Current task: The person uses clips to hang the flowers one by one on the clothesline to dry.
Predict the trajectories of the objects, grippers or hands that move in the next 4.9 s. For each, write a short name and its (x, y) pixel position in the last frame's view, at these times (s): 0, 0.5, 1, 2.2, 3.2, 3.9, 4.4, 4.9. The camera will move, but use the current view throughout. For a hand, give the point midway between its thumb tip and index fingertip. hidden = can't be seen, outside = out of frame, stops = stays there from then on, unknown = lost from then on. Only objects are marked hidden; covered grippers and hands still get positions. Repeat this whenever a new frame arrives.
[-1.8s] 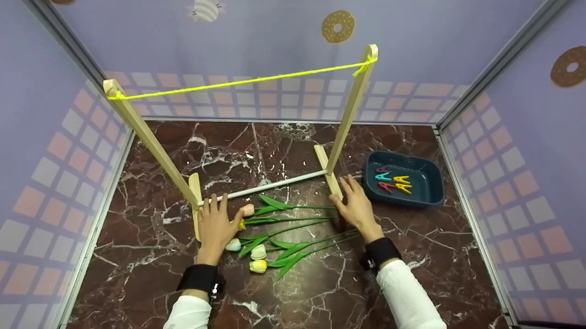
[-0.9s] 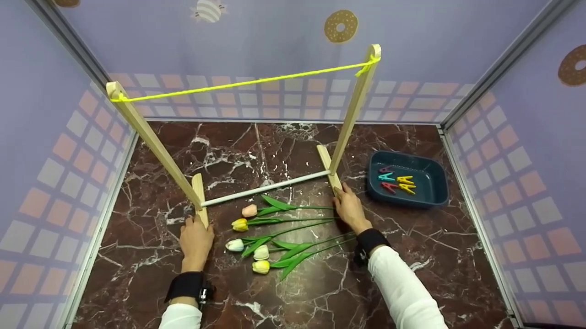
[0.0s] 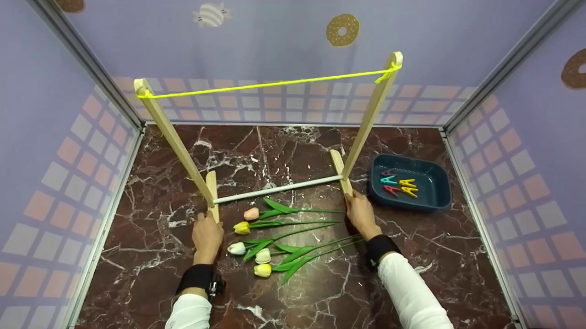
wooden clothesline rack with yellow string: (278, 189) (285, 189) (290, 191) (292, 195) stops
dark teal plastic basin: (410, 183) (410, 183) (410, 183) (410, 183) (410, 183) (411, 183) (413, 187) (416, 197)
left hand: (213, 212) (217, 208) (220, 205) stops
right hand: (343, 194) (348, 200) (351, 206) (355, 206) (357, 202) (371, 184) (374, 196) (375, 202)

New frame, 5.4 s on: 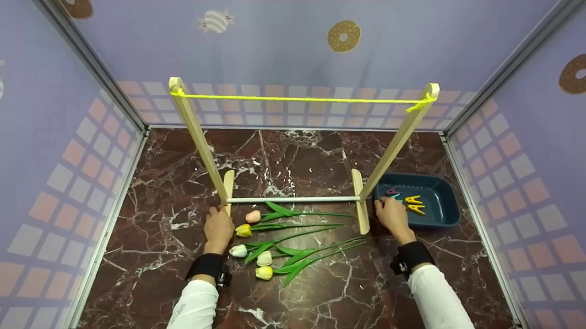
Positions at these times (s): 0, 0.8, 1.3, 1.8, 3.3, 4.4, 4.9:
red clip: (394, 198) (394, 198) (394, 198) (394, 198) (394, 212) (378, 203) (362, 198)
right hand: (373, 201) (372, 203) (375, 199) (393, 204) (395, 212) (380, 199) (364, 194)

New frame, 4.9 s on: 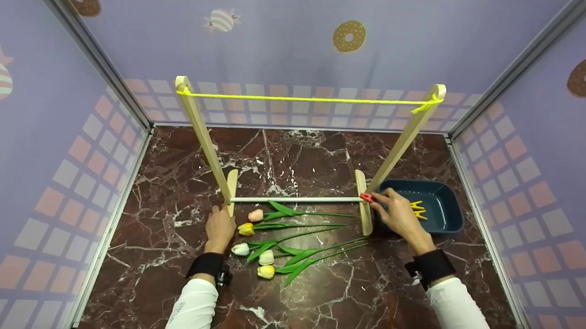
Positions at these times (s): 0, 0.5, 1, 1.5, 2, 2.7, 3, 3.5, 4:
red clip: (367, 197) (355, 192) (350, 187) (349, 185) (348, 187) (348, 188) (348, 187) (349, 188) (353, 188)
left hand: (227, 206) (227, 203) (249, 201) (283, 214) (311, 235) (325, 255) stops
right hand: (367, 195) (356, 190) (351, 186) (350, 185) (350, 185) (349, 186) (348, 185) (350, 187) (354, 187)

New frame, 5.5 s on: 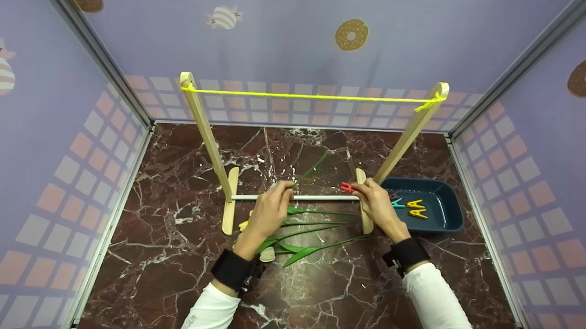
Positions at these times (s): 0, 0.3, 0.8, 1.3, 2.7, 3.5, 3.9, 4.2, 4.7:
red clip: (347, 187) (346, 187) (344, 186) (340, 185) (308, 153) (280, 115) (266, 95) (253, 90) (237, 88)
pale yellow tulip: (284, 193) (265, 180) (245, 157) (231, 147) stops
left hand: (291, 184) (272, 166) (248, 145) (232, 135) stops
right hand: (348, 185) (348, 185) (345, 184) (342, 182) (312, 150) (285, 110) (270, 91) (255, 87) (242, 83)

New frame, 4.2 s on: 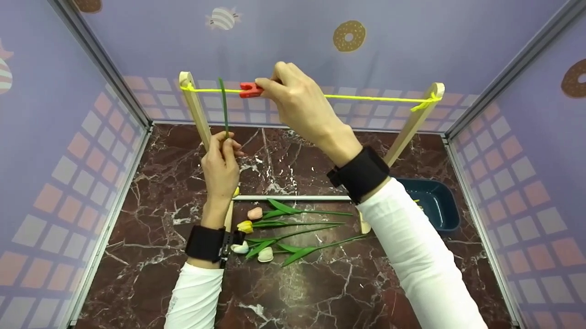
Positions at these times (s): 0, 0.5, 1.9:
red clip: (252, 90) (235, 88) (230, 98)
right hand: (253, 86) (241, 83) (233, 90)

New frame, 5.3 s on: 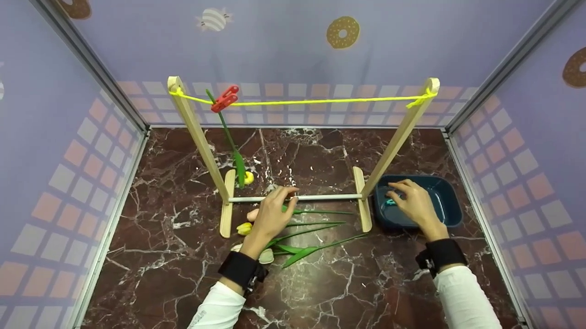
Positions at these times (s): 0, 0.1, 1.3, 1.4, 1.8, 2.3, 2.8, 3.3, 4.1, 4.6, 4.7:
yellow clip: (415, 210) (415, 210) (415, 210) (415, 210) (413, 208) (416, 210) (415, 206) (411, 202) (391, 194) (373, 190) (371, 190)
left hand: (295, 190) (297, 193) (311, 221) (312, 223) (315, 230) (316, 238) (313, 243) stops
right hand: (383, 184) (388, 187) (407, 204) (406, 205) (407, 206) (413, 207) (414, 205) (410, 199) (390, 191) (373, 188) (371, 187)

